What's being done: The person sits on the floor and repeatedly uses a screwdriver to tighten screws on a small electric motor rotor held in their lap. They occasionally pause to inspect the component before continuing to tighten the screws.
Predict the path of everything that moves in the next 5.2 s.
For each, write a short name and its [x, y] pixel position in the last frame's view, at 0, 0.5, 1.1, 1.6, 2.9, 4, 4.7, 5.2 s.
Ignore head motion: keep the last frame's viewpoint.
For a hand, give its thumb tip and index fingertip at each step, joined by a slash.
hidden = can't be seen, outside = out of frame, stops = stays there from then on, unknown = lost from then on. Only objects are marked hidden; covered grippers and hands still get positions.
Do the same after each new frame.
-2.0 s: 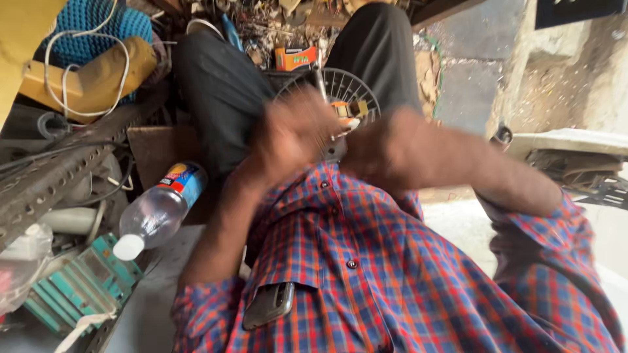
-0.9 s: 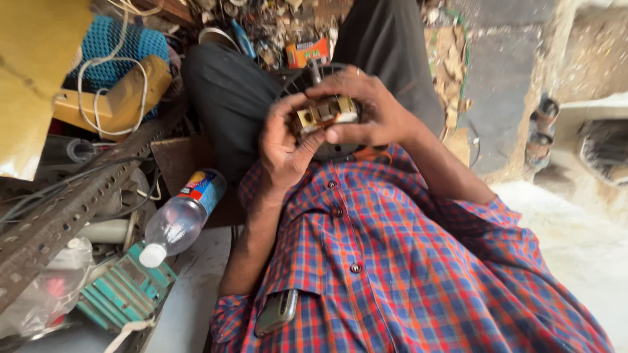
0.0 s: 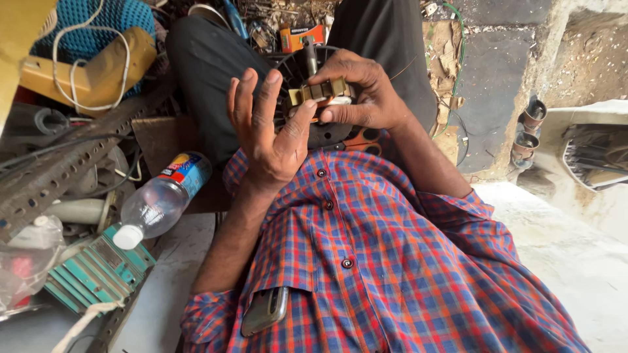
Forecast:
small motor rotor with metal shaft and copper coils: [319, 92] [318, 95] [319, 92] [320, 89] [322, 88] [338, 108] [347, 96] [323, 95]
orange-handled scissors: [357, 141] [357, 141] [344, 151] [346, 158] [348, 167] [344, 132] stops
left hand: [311, 109]/[313, 103] [333, 143]/[334, 136] [324, 154]/[324, 150] [347, 144]/[343, 139] [353, 150]/[342, 149] [321, 118]/[326, 97] [341, 117]/[327, 79] [326, 50]/[322, 50]
right hand: [324, 120]/[315, 83] [322, 117]/[315, 81] [337, 106]/[333, 78] [338, 106]/[334, 77] [344, 101]/[336, 71] [350, 88]/[338, 89] [352, 78]/[347, 68] [364, 162]/[363, 158]

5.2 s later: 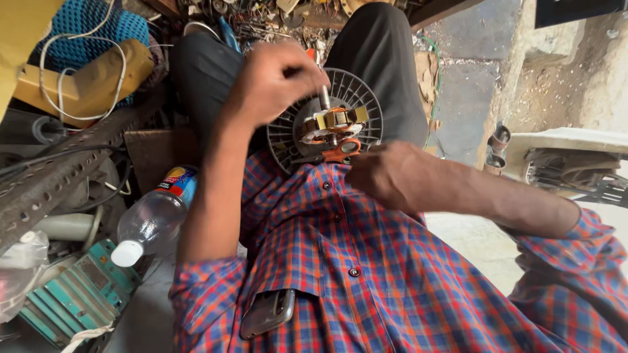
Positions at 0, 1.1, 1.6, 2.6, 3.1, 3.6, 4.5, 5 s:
thin copper wire: hidden hidden hidden hidden [330, 67] [341, 86] [327, 98] [329, 97]
left hand: [338, 78]/[333, 78] [343, 79]/[327, 83] [332, 106]/[333, 85] [360, 172]/[365, 166] [330, 142]/[322, 143] [300, 109]/[292, 111] [334, 78]/[320, 82] [344, 124]/[343, 118]
right hand: [368, 182]/[367, 178] [364, 48]/[358, 46] [390, 87]/[392, 84] [451, 67]/[458, 57] unknown

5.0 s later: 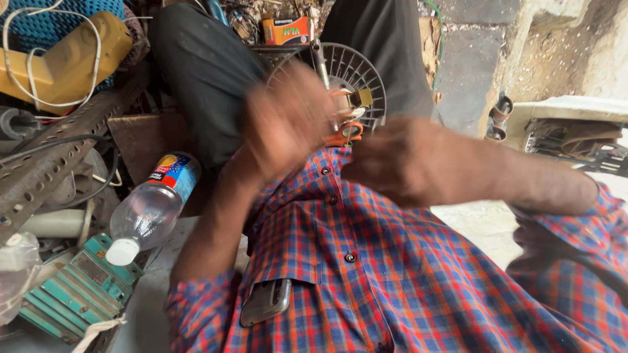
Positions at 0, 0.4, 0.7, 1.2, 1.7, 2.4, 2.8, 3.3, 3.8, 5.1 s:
small motor rotor with metal shaft and copper coils: [345, 101] [345, 101] [343, 103] [347, 101] [350, 103] [345, 104] [344, 103] [343, 103] [343, 103] [332, 105]
thin copper wire: [327, 79] [329, 78] [334, 81] [333, 79] [330, 78] [330, 79] [331, 80] [331, 80] [331, 79] [359, 76]
left hand: [346, 114]/[344, 107] [320, 128]/[314, 123] [335, 121]/[334, 121] [343, 117]/[340, 114] [275, 146]/[295, 176] [264, 147]/[301, 174] [255, 145]/[298, 173] [269, 144]/[304, 173] [267, 139]/[305, 170] [344, 67]/[325, 68]
right hand: [365, 172]/[355, 162] [335, 57]/[333, 50] [332, 54]/[331, 45] [329, 53]/[328, 45] [330, 54]/[330, 46] [328, 53]/[330, 47] [327, 53]/[329, 48] [329, 53]/[330, 45] [328, 54]/[330, 47] [374, 75]/[370, 67]

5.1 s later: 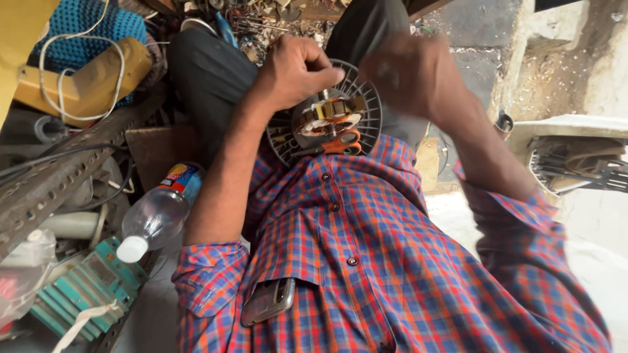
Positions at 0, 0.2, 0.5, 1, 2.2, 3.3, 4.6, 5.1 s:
thin copper wire: [351, 86] [332, 124] [329, 108] [325, 84] hidden hidden [344, 96] [334, 89]
left hand: [338, 79]/[320, 80] [328, 87]/[321, 85] [332, 143]/[327, 136] [315, 125]/[311, 123] [330, 125]/[328, 118] [345, 70]/[330, 65] [344, 76]/[334, 68] [331, 79]/[321, 80]
right hand: [364, 84]/[360, 77] [360, 173]/[350, 165] [334, 118]/[316, 107] [329, 73]/[330, 63] [346, 133]/[341, 130] [363, 75]/[354, 73] [368, 94]/[363, 99] [347, 57]/[344, 53]

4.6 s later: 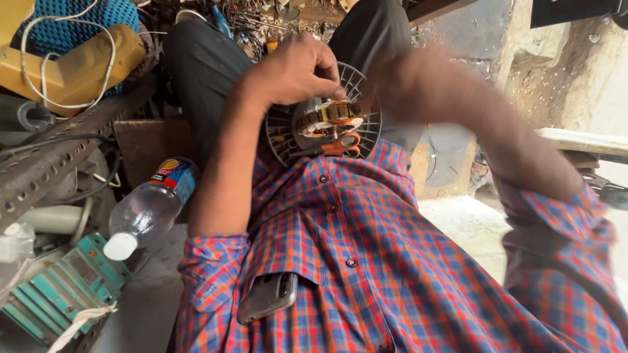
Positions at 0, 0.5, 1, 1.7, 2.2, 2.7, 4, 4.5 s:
thin copper wire: [351, 101] [343, 93] [334, 84] [340, 81] hidden hidden hidden [336, 80]
left hand: [354, 81]/[345, 73] [343, 84]/[332, 84] [336, 140]/[330, 133] [339, 64]/[325, 67] [335, 148]/[331, 139] [337, 99]/[336, 93] [340, 85]/[330, 82] [320, 124]/[315, 118]
right hand: [375, 100]/[369, 104] [357, 62]/[355, 58] [341, 79]/[335, 71] [382, 69]/[384, 71] [338, 102]/[330, 94] [358, 160]/[368, 154] [373, 59]/[369, 55] [347, 72]/[343, 72]

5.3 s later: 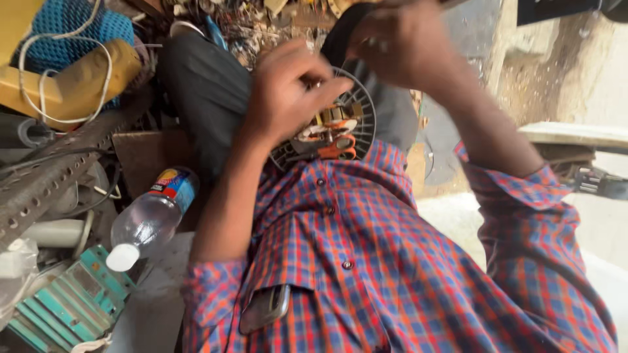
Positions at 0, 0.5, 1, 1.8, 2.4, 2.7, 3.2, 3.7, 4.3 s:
left hand: [337, 91]/[323, 88] [320, 124]/[312, 127] [341, 136]/[338, 126] [323, 134]/[317, 135] [336, 143]/[333, 138] [346, 96]/[332, 91] [311, 108]/[303, 109] [334, 150]/[330, 136] [346, 135]/[340, 129]
right hand: [355, 67]/[354, 64] [336, 83]/[336, 80] [352, 147]/[336, 135] [339, 94]/[330, 88] [346, 113]/[340, 111] [364, 84]/[358, 78] [347, 69]/[341, 63] [350, 129]/[338, 122] [358, 153]/[345, 140]

